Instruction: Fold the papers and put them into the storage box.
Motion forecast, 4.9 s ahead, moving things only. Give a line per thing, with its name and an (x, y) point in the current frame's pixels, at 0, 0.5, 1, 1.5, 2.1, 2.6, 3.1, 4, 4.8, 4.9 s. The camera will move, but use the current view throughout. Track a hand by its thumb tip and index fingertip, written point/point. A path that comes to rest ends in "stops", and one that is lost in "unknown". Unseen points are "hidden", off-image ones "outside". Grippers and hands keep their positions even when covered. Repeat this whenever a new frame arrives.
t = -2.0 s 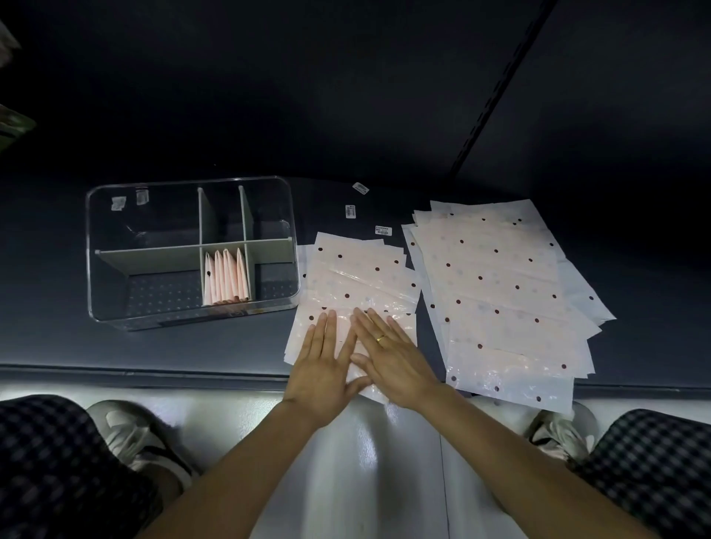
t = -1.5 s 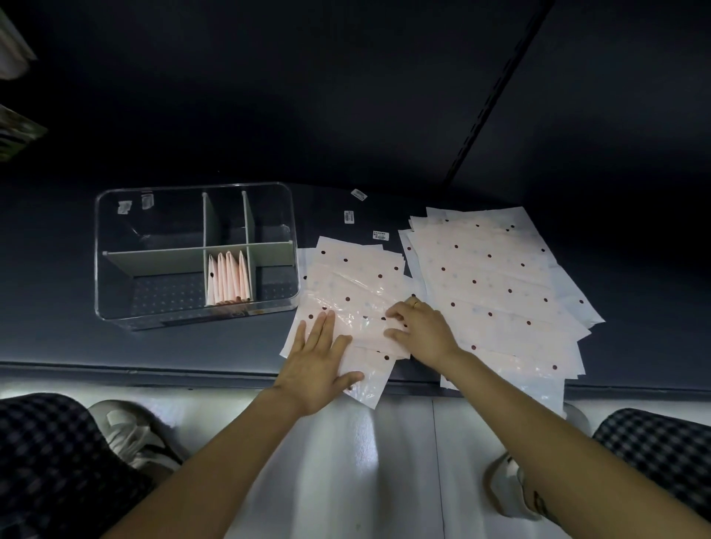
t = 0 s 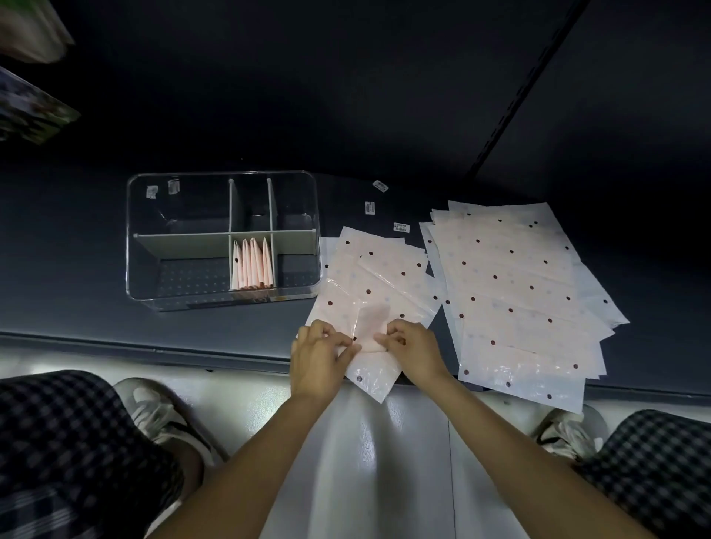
pink polka-dot paper bag: (371, 329) (370, 331) (372, 330) (364, 333) (364, 297) (325, 273) (277, 249) (267, 250) (259, 256) (255, 263)
left hand: (356, 341)/(351, 341) (361, 348)/(361, 326) (373, 367)/(370, 317) (365, 357)/(357, 309) (356, 291)/(353, 302) (289, 257)/(293, 268) (257, 277)/(252, 272) (256, 274)/(244, 258) (241, 271)/(232, 260) (245, 268)/(233, 256)
right hand: (375, 336)/(386, 344) (373, 327)/(390, 344) (376, 328)/(378, 305) (368, 354)/(373, 310) (381, 284)/(384, 268) (332, 266)/(327, 259) (278, 244)/(281, 240) (276, 256)/(280, 246) (255, 261)/(266, 275) (253, 256)/(260, 277)

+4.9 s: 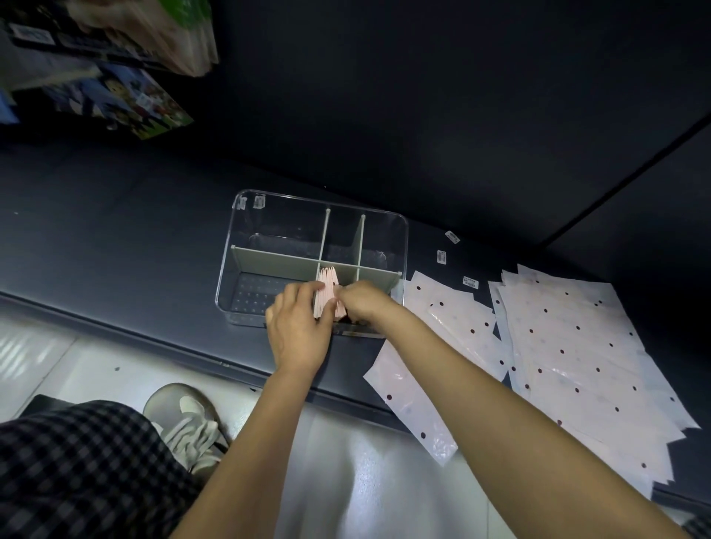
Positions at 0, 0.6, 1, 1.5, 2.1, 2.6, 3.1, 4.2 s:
pink polka-dot paper bag: (407, 395) (415, 391) (416, 384) (447, 394) (452, 383) (431, 374) (433, 372) (431, 379)
left hand: (331, 299)/(320, 284) (344, 306)/(336, 289) (406, 442)/(412, 380) (451, 404)/(445, 405) (448, 378)/(452, 356) (457, 450)/(456, 395) (447, 455)/(446, 395) (420, 383)/(423, 377)
right hand: (336, 287)/(341, 310) (401, 344)/(399, 336) (446, 455)/(433, 406) (503, 410)/(508, 434) (509, 373)/(506, 382) (495, 357)/(495, 355) (467, 451)/(470, 421) (491, 401)/(493, 402)

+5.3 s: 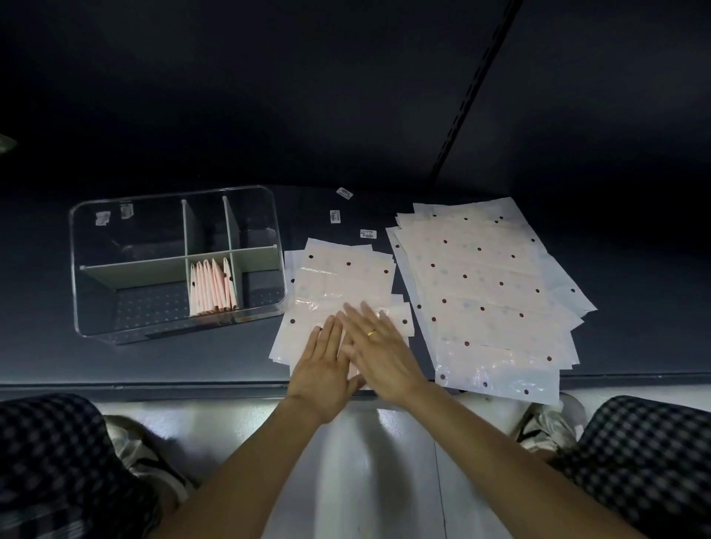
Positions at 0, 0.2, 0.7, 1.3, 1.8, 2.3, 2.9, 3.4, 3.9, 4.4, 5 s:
pink polka-dot paper bag: (347, 325) (355, 328) (361, 323) (359, 289) (373, 296) (379, 322) (384, 328) (353, 298) (296, 282) (237, 273) (229, 270)
left hand: (367, 368)/(351, 320) (363, 371)/(347, 320) (352, 353)/(344, 318) (353, 280)/(364, 291) (351, 297)/(358, 299) (353, 299)/(357, 297) (375, 300)/(369, 288) (343, 307)/(337, 313) (235, 292)/(227, 285) (218, 295)/(206, 291) (225, 298)/(212, 292)
right hand: (343, 343)/(341, 308) (360, 348)/(369, 307) (406, 329)/(386, 312) (388, 265)/(396, 248) (385, 291)/(382, 294) (396, 298)/(388, 297) (388, 292)/(384, 298) (369, 300)/(362, 310) (305, 269)/(305, 279) (237, 256)/(244, 267) (221, 272)/(240, 286)

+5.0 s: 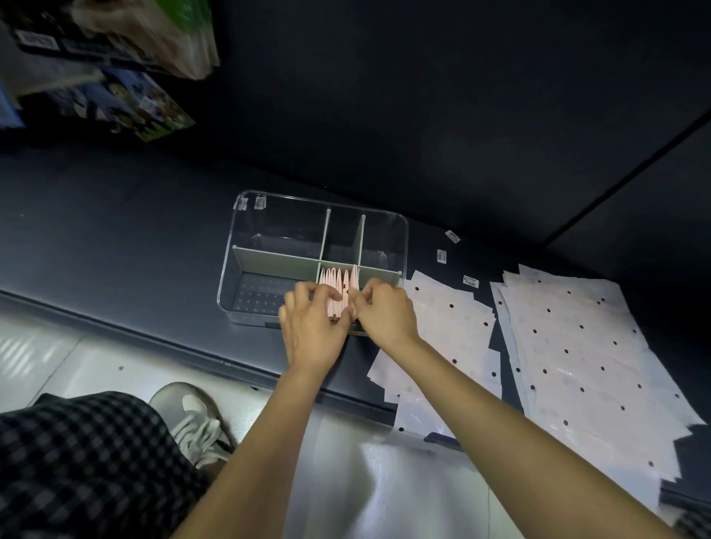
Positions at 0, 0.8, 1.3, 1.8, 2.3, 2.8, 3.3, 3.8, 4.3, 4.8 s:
pink polka-dot paper bag: (428, 395) (430, 391) (431, 390) (435, 371) (436, 372) (430, 368) (425, 366) (425, 364) (427, 364) (426, 380)
left hand: (346, 309)/(335, 300) (422, 440)/(425, 397) (412, 420)/(409, 415) (428, 368)/(419, 349) (435, 397)/(436, 362) (449, 446)/(446, 391) (437, 445)/(437, 391) (421, 419)/(417, 398) (424, 401)/(425, 382) (416, 382)/(419, 377)
right hand: (352, 284)/(362, 301) (458, 441)/(466, 411) (486, 448)/(490, 447) (496, 369)/(499, 383) (497, 375)/(495, 370) (505, 372)/(508, 365) (460, 448)/(468, 399) (488, 425)/(489, 417) (486, 427)/(497, 422) (491, 406)/(496, 412)

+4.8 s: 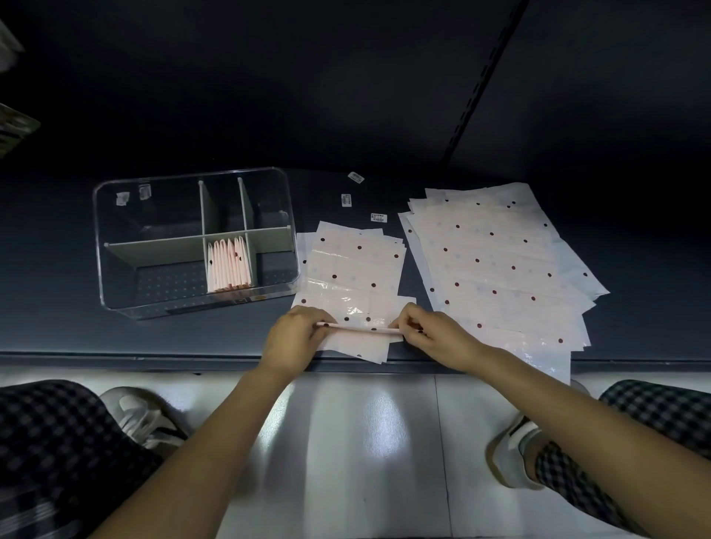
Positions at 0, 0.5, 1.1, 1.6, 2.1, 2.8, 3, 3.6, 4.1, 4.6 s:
pink polka-dot paper bag: (359, 322) (368, 312) (370, 311) (369, 312) (369, 315) (359, 336) (357, 332) (352, 317) (359, 321) (353, 323)
left hand: (329, 327)/(333, 321) (351, 312)/(347, 277) (369, 341)/(356, 294) (366, 342)/(356, 294) (365, 335)/(361, 295) (345, 373)/(350, 344) (338, 367)/(351, 342) (337, 327)/(333, 330) (354, 338)/(354, 302) (355, 350)/(351, 305)
right hand: (399, 329)/(403, 333) (403, 308)/(421, 317) (414, 303)/(422, 292) (384, 334)/(395, 296) (400, 312)/(403, 315) (382, 340)/(384, 353) (374, 377)/(375, 326) (362, 321)/(366, 326) (359, 320)/(369, 315) (355, 338)/(361, 325)

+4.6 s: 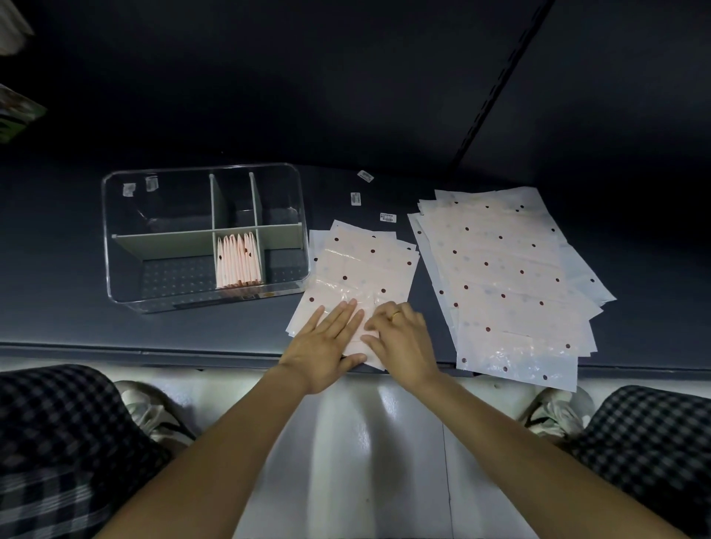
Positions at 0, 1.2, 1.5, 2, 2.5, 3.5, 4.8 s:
pink polka-dot paper bag: (362, 323) (361, 275) (318, 266) (273, 252) (271, 256) (278, 258) (278, 258)
pink polka-dot paper bag: (349, 289) (349, 289) (349, 289) (349, 289) (349, 289) (359, 314) (388, 275)
left hand: (363, 351)/(359, 304) (346, 286)/(354, 303) (332, 285)/(326, 283) (255, 291)/(252, 272) (260, 289)/(258, 258) (285, 277)/(282, 252) (380, 341)/(369, 296)
right hand: (363, 338)/(369, 325) (386, 263)/(391, 263) (330, 260)/(325, 284) (290, 240)/(292, 260) (265, 267)/(270, 275) (404, 345)/(399, 349) (421, 251)/(411, 254)

